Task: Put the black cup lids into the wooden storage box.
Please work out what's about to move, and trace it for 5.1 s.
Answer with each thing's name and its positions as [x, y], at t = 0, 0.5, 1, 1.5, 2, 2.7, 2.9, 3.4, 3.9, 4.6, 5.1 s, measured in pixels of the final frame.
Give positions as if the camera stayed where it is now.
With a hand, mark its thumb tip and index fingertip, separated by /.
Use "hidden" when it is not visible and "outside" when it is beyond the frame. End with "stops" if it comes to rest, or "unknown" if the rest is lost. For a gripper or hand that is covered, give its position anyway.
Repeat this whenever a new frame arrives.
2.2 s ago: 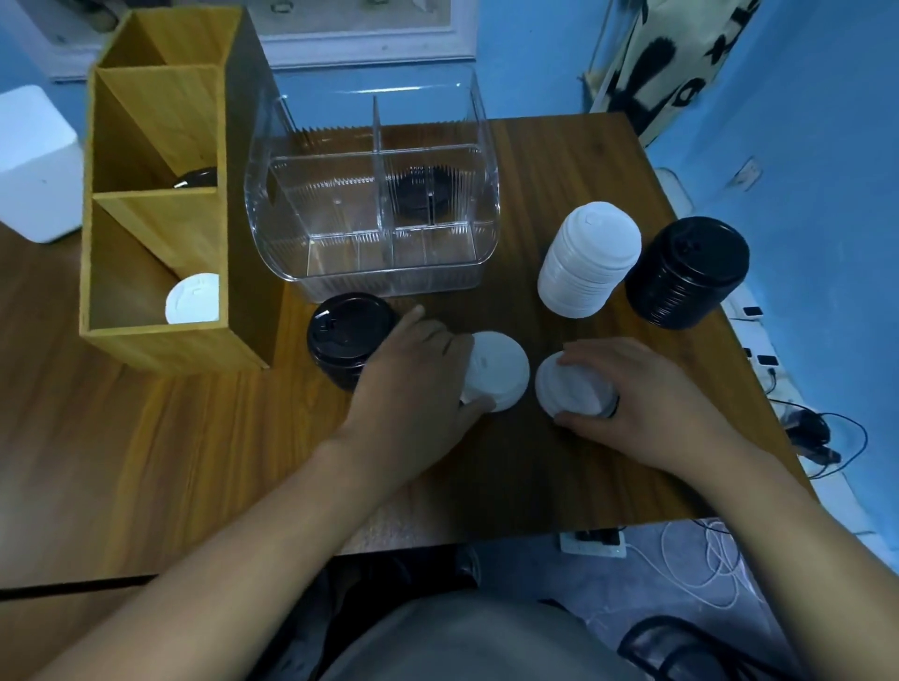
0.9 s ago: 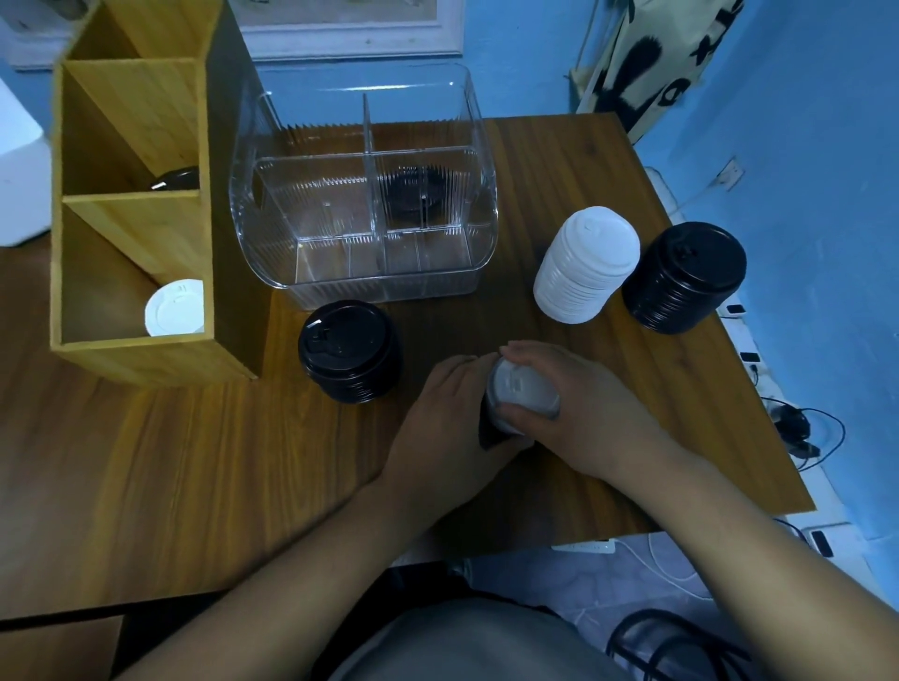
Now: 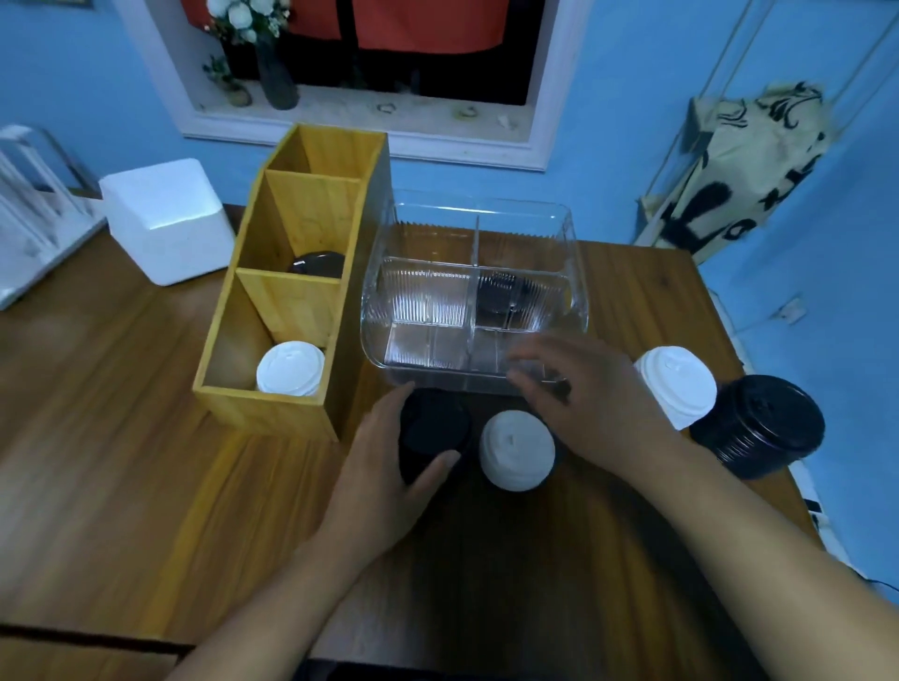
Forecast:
medium stack of black cup lids: [434, 433] [440, 428] [438, 430] [437, 427] [430, 430] [434, 446] [438, 454] [415, 463] [415, 468] [417, 471] [493, 530]
short stack of black cup lids: [503, 296] [507, 295] [515, 290] [512, 221] [565, 556] [539, 574] [540, 567] [451, 457] [442, 459] [451, 467] hidden
left hand: [455, 453]/[416, 386] [457, 450]/[420, 380] [457, 449]/[414, 384] [456, 449]/[421, 386] [457, 459]/[422, 396] [450, 503]/[424, 410] [454, 514]/[427, 417] [459, 517]/[431, 417] [459, 519]/[435, 417] [459, 522]/[436, 419] [510, 620]/[498, 486]
right hand: [513, 373]/[505, 356] [489, 279]/[517, 271] [481, 302]/[513, 285] [500, 254]/[510, 183] [534, 609]/[578, 512] [522, 624]/[531, 514] [524, 628]/[526, 516] [443, 490]/[431, 415] [419, 489]/[414, 426] [428, 500]/[435, 423] [613, 586]/[607, 559]

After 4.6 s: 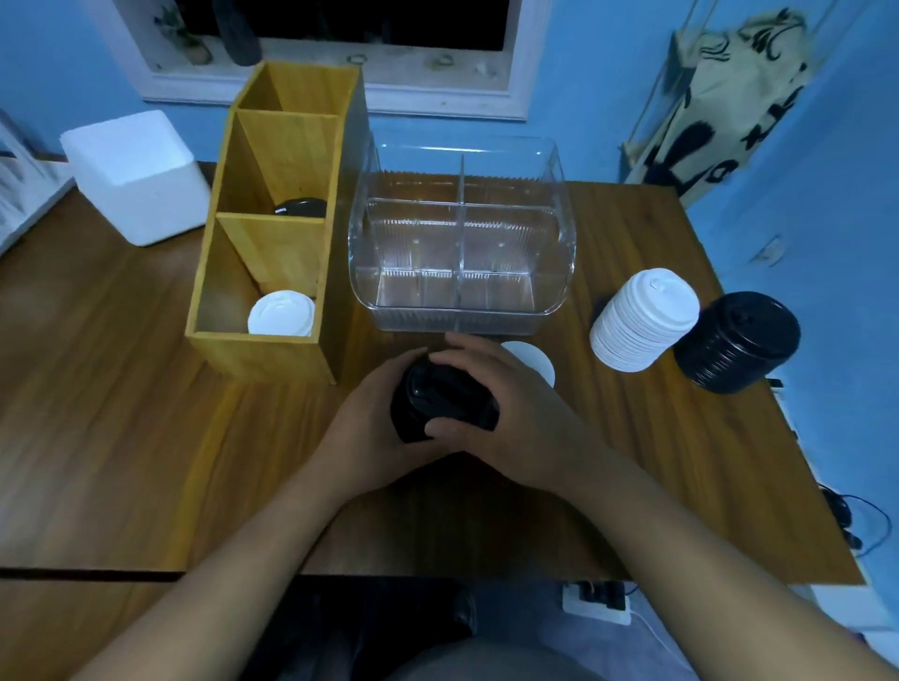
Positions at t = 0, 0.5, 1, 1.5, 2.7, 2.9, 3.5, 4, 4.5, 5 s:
short stack of white cup lids: [531, 362] [531, 362] [531, 362] [531, 362] [531, 362] [531, 362] [531, 362] [531, 362] [531, 362] [524, 382]
medium stack of black cup lids: [417, 407] [498, 456] [712, 433] [730, 424] [778, 309] [779, 306] [773, 303] [767, 307] hidden hidden
tall stack of black cup lids: [736, 341] [736, 341] [736, 341] [736, 341] [739, 353] [740, 349] [734, 339] [730, 340] [780, 322] [778, 313]
left hand: [461, 443]/[432, 352] [514, 523]/[496, 407] [738, 490]/[690, 385] [746, 479]/[717, 375] [772, 394]/[733, 306] [765, 379]/[728, 303] [755, 378]/[723, 313] [754, 380]/[727, 315] [692, 452]/[682, 397] [525, 421]/[505, 348]
right hand: [430, 421]/[432, 352] [608, 492]/[602, 469] [733, 376]/[823, 284] [791, 437]/[812, 362] [771, 348]/[803, 261] [787, 328]/[807, 261] [781, 344]/[792, 262] [762, 336]/[769, 254] [808, 355]/[828, 261] [545, 429]/[547, 363]

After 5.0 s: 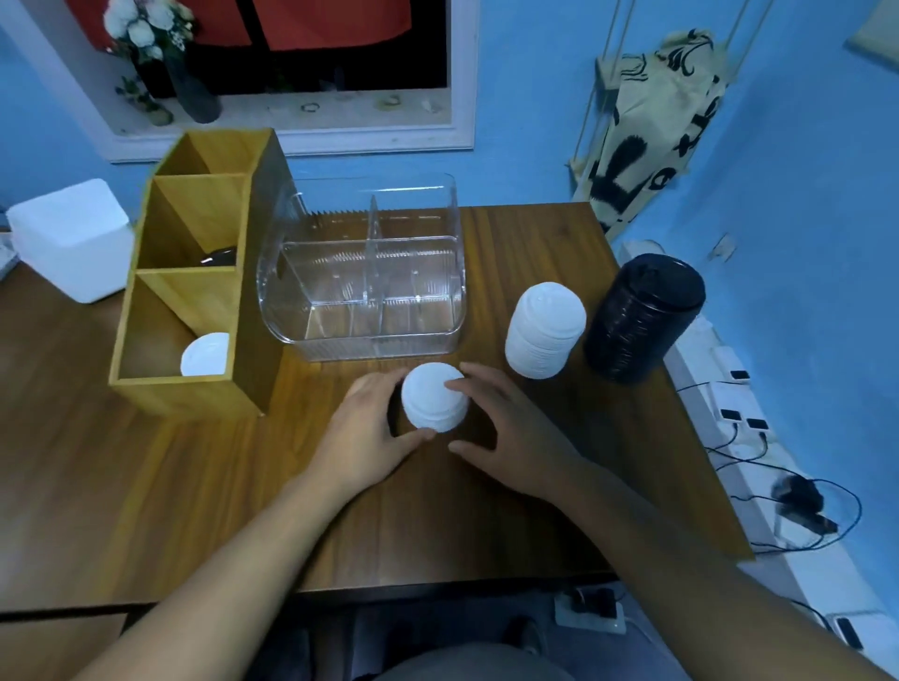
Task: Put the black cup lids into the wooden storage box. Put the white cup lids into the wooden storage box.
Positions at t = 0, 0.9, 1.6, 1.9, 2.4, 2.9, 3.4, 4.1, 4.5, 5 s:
short stack of white cup lids: [434, 397] [579, 399] [512, 333] [508, 331] [508, 328] hidden hidden hidden hidden hidden
tall stack of black cup lids: [643, 319] [643, 319] [643, 319] [643, 319] [643, 319] [643, 319] [643, 319] [654, 330] [710, 277] [320, 140]
tall stack of white cup lids: [544, 330] [543, 331] [503, 368] [502, 366] [504, 364] [515, 347] [508, 358] stops
left hand: [435, 434]/[414, 368] [563, 371]/[515, 294] [515, 403]/[486, 341] [514, 403]/[482, 347] [517, 401]/[476, 331] [509, 433]/[461, 362] [645, 422]/[608, 345] [645, 397]/[608, 332] [705, 366]/[668, 284] [361, 255]/[294, 156]
right hand: [448, 440]/[446, 379] [567, 441]/[580, 375] [491, 365]/[489, 307] [484, 343]/[482, 312] [485, 338]/[482, 304] [541, 361]/[544, 309] [653, 334]/[682, 274] [654, 343]/[671, 274] [712, 301]/[742, 193] [293, 139]/[297, 1]

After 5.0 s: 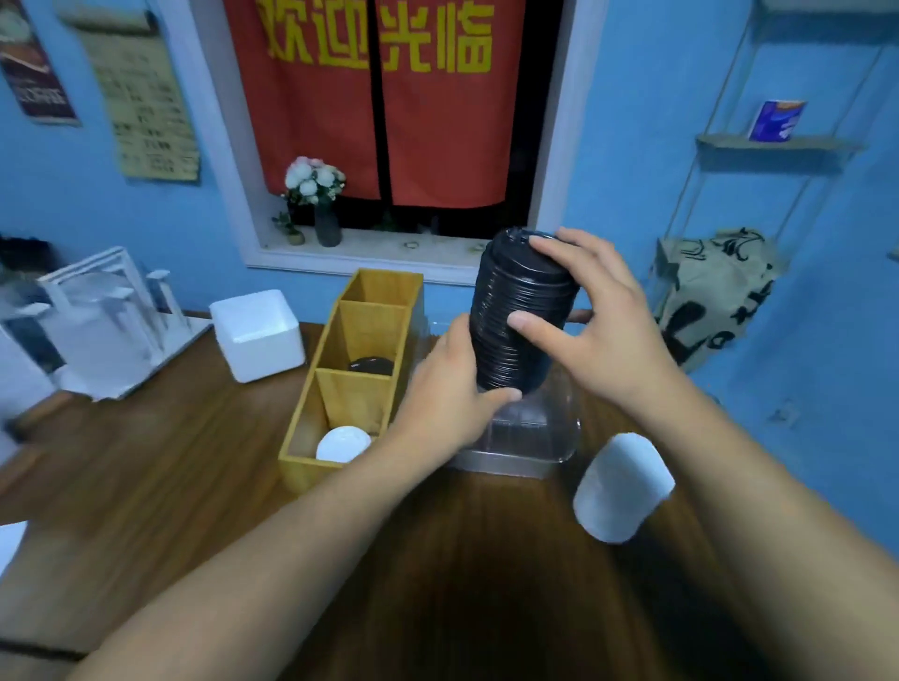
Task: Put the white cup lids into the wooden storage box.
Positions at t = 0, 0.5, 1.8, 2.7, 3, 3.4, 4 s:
tall stack of black cup lids: [520, 312] [356, 298] [364, 326] stops
tall stack of white cup lids: [621, 487] [621, 487] [621, 487] [621, 487] [613, 484] [585, 493] [357, 395]
left hand: [522, 390]/[484, 314] [361, 356]/[329, 307] [377, 359]/[339, 335] [568, 539]/[559, 481] [609, 545]/[581, 475] [576, 549]/[555, 478] [359, 462]/[335, 393]
right hand: [517, 315]/[537, 241] [349, 284]/[358, 246] [364, 334]/[361, 294] [592, 508]/[600, 470] [613, 494]/[631, 448] [589, 507]/[603, 453] [362, 404]/[363, 348]

